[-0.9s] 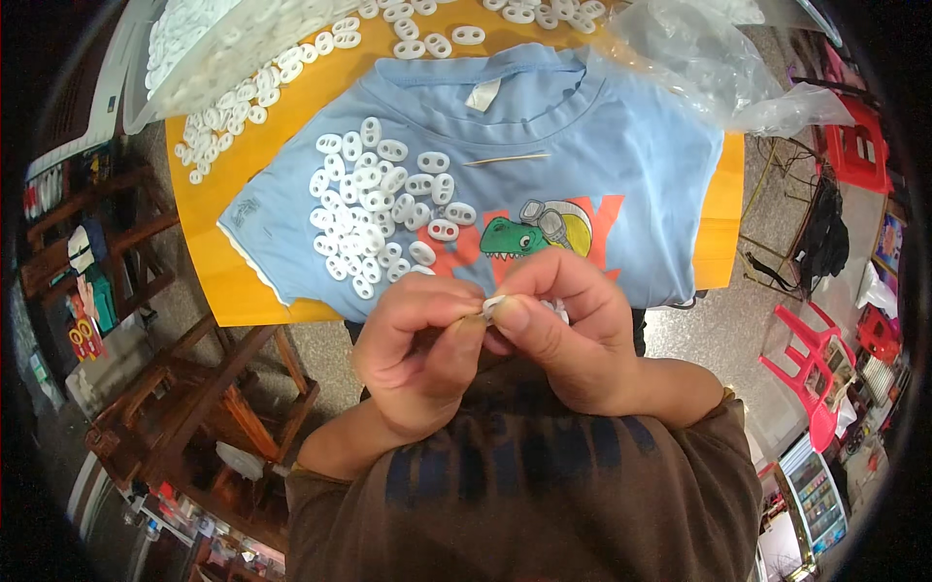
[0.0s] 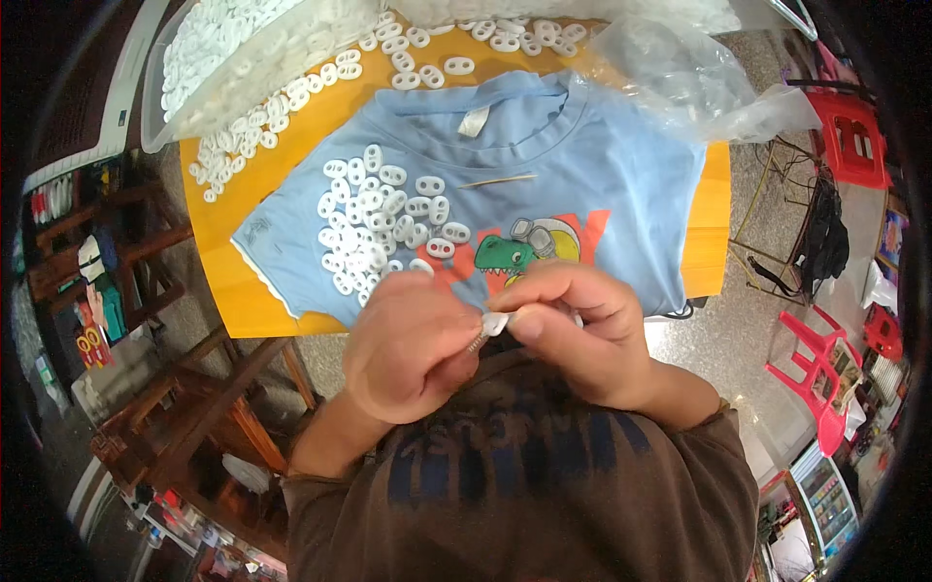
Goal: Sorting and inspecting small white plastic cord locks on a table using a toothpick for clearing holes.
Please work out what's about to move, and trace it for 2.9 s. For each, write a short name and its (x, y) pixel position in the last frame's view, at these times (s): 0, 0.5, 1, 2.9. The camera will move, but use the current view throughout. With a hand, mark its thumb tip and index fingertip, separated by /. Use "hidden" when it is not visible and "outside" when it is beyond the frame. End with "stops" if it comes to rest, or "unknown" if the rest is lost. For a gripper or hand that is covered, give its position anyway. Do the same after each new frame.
white plastic cord lock piece with spring: (494, 323) (519, 314) (584, 250) (509, 287)
left hand: (471, 340)/(473, 325) (460, 318)/(484, 295) (386, 240)/(387, 217) (447, 299)/(457, 266)
right hand: (516, 320)/(500, 313) (534, 309)/(540, 329) (594, 244)/(593, 258) (517, 300)/(515, 298)

